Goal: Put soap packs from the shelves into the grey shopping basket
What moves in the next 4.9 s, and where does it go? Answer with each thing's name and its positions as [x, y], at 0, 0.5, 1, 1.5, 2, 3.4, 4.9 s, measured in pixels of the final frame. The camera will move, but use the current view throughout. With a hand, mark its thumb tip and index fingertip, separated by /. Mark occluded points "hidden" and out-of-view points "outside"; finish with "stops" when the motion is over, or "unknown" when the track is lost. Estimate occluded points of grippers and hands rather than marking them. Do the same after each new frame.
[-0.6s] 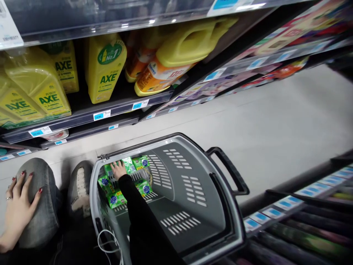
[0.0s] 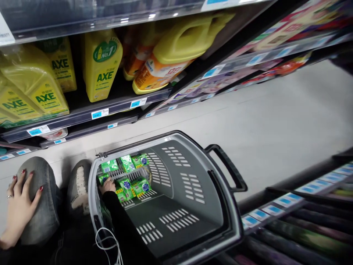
green soap pack: [126, 163] [126, 163] [126, 163] [123, 162] [122, 163] [118, 166] [121, 171]
right hand: [100, 185]/[106, 178] [102, 167]/[113, 160] [99, 173]/[114, 161] [115, 163]/[124, 158] [119, 164]/[125, 159] [109, 174]/[109, 166] [103, 188]/[109, 179]

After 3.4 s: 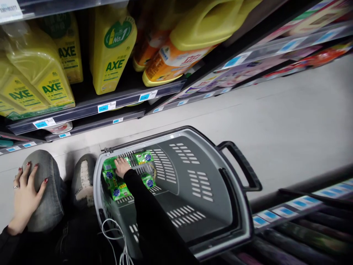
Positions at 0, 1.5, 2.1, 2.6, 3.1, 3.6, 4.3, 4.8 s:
right hand: [113, 168]/[113, 161] [106, 182]/[113, 174] [111, 164]/[110, 158] [112, 165]/[111, 159] [111, 166]/[111, 159] [103, 180]/[110, 173] [120, 164]/[127, 158] [119, 166]/[126, 159]

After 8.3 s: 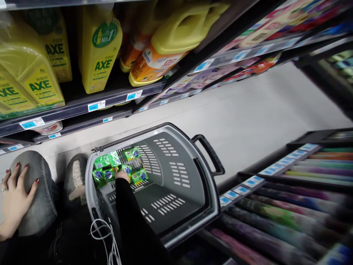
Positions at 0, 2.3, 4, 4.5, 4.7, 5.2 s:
green soap pack: [126, 171] hidden hidden [113, 187] stops

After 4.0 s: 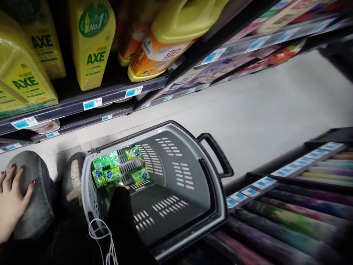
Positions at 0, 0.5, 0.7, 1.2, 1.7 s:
left hand: [32, 181]/[22, 165] [29, 184]/[17, 168] [25, 186]/[14, 171] [28, 181]/[19, 167] [26, 182]/[17, 168]

